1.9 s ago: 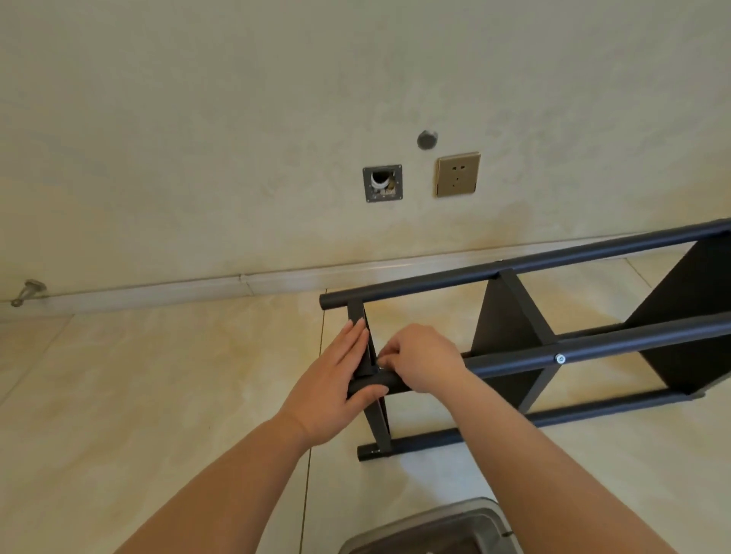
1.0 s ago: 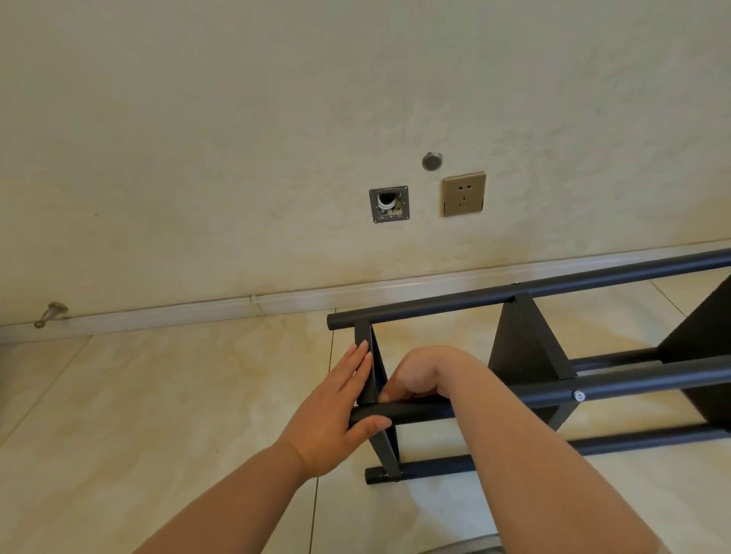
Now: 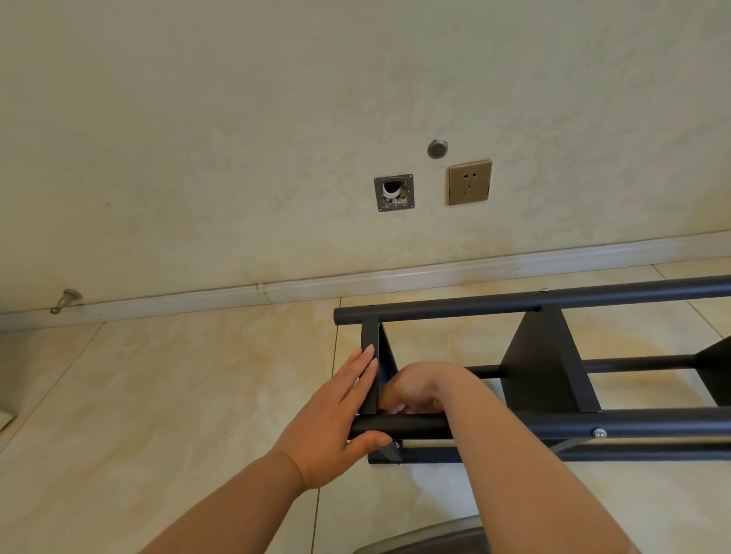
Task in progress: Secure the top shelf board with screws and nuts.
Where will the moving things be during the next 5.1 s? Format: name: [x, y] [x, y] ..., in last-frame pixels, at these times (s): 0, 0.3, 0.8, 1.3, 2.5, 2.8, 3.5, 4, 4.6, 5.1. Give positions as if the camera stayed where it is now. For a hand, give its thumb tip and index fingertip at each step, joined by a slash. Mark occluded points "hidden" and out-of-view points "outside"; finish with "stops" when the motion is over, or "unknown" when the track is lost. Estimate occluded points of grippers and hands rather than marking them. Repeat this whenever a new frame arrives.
left hand: [392, 436]/[378, 357] [393, 437]/[379, 358] [394, 439]/[378, 359] [393, 433]/[379, 358] [393, 445]/[379, 360] [393, 447]/[378, 362] [396, 441]/[380, 364] [397, 441]/[381, 361] [386, 442]/[377, 359] [398, 430]/[397, 352]
right hand: [380, 411]/[380, 420] [377, 411]/[375, 419] [376, 412]/[370, 422] [377, 408]/[381, 415] [377, 409]/[373, 417] [379, 412]/[371, 416] [378, 413]/[369, 418] [379, 411]/[379, 419] [381, 405]/[379, 410] [397, 405]/[389, 410]

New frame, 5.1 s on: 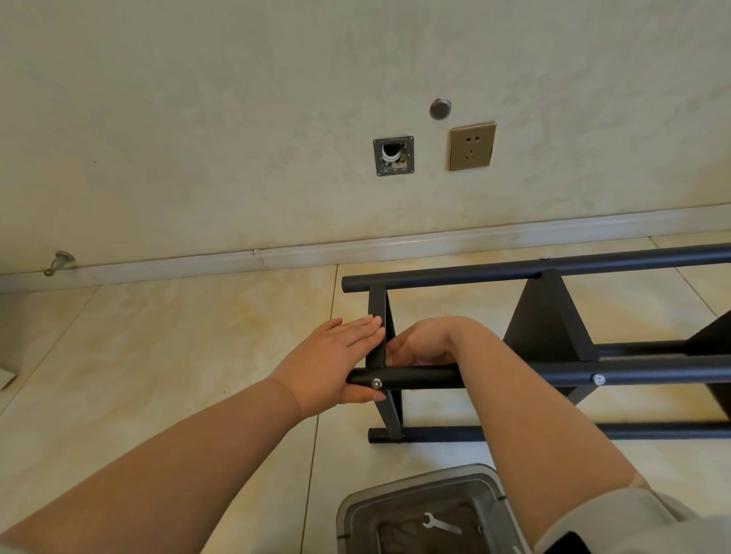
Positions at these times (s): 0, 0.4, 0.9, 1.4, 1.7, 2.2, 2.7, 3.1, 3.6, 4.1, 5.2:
black three-tier shelf rack: [549, 339] [549, 339] [550, 340] [552, 339] [552, 340] [552, 339] [552, 341] [552, 349] [539, 331] [511, 325] [507, 342]
left hand: [391, 386]/[392, 314] [390, 387]/[393, 314] [391, 389]/[394, 315] [390, 390]/[394, 313] [390, 389]/[394, 314] [391, 388]/[395, 312] [396, 375]/[394, 310] [396, 396]/[383, 324] [389, 406]/[376, 346] [368, 373]/[363, 342] [347, 420]/[383, 379]
right hand: [390, 364]/[382, 369] [385, 365]/[387, 371] [385, 367]/[384, 368] [386, 365]/[387, 369] [387, 366]/[383, 368] [386, 365]/[380, 369] [431, 271]/[441, 255] [425, 282]/[432, 270] [427, 297]/[436, 281] [435, 366]/[428, 352] outside/[382, 547]

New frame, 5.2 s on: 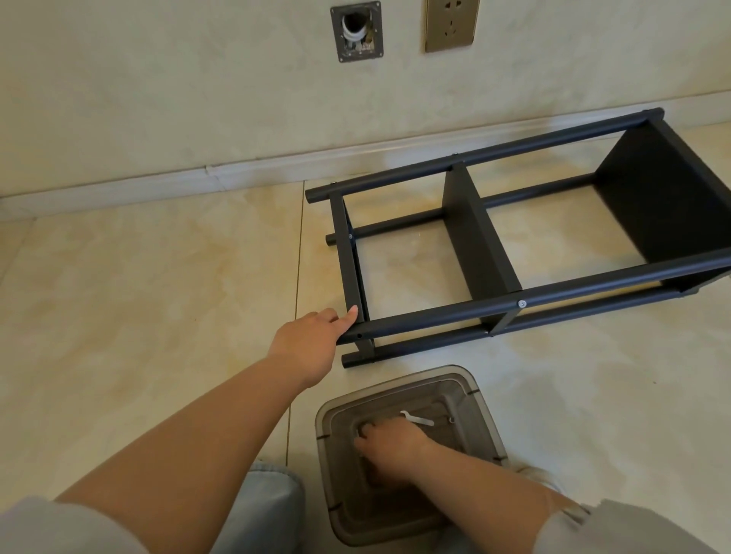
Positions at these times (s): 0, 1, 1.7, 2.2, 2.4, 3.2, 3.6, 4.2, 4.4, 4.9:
left hand: [320, 334]/[356, 292] [344, 333]/[360, 292] [340, 335]/[358, 294] stops
right hand: [375, 464]/[362, 442] [384, 450]/[377, 449] [366, 362]/[357, 356] [363, 345]/[356, 338] [354, 342]/[352, 335] [359, 339]/[355, 329] [359, 349]/[351, 333] [356, 338]/[350, 321] [357, 336]/[353, 323] [355, 344]/[352, 334]

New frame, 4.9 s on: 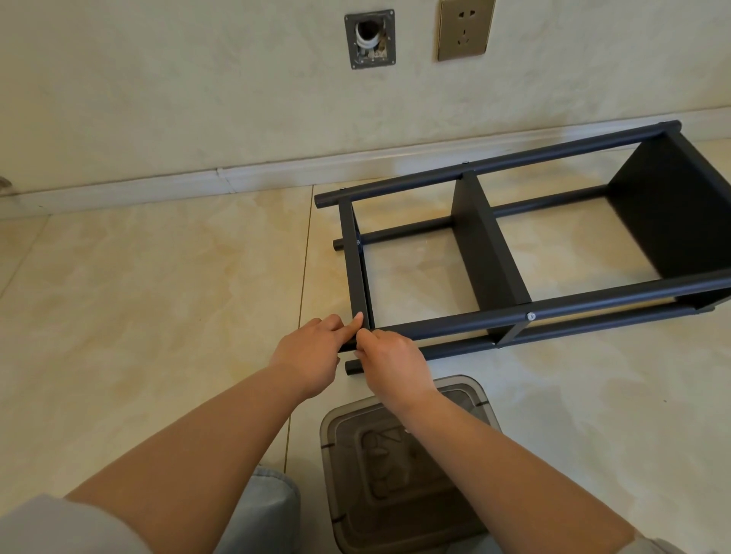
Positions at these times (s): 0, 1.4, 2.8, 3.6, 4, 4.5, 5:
black three-tier shelf rack: [492, 257] [494, 253] [495, 249] [497, 249] [465, 263] [462, 268] [460, 272]
left hand: [339, 343]/[362, 298] [344, 339]/[363, 293] [367, 314]/[364, 284] [369, 315]/[367, 272] [325, 330]/[313, 305] [319, 346]/[305, 346] [319, 356]/[310, 315]
right hand: [357, 350]/[354, 340] [356, 332]/[384, 306] [453, 431]/[451, 430] [407, 304]/[395, 299] [370, 318]/[360, 318] [342, 326]/[342, 331] [321, 335]/[327, 340]

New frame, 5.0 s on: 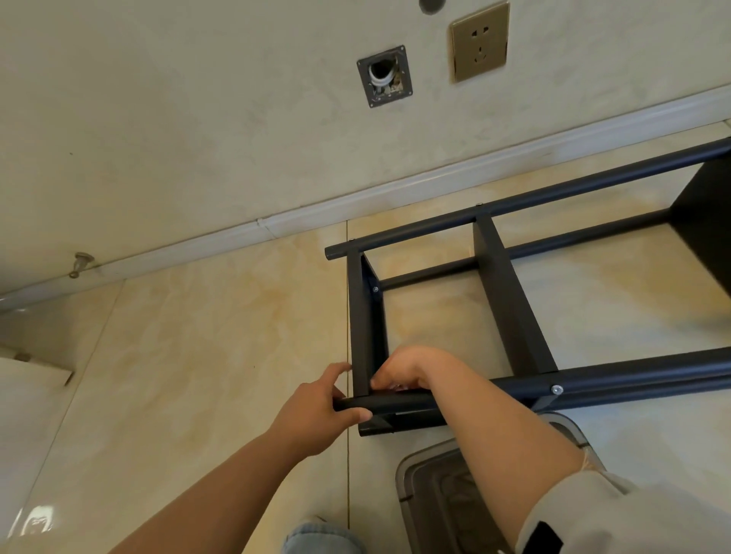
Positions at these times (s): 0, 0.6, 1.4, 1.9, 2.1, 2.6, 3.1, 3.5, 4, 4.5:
right hand: [371, 382]/[377, 385] [371, 397]/[379, 407] [373, 399]/[382, 409] stops

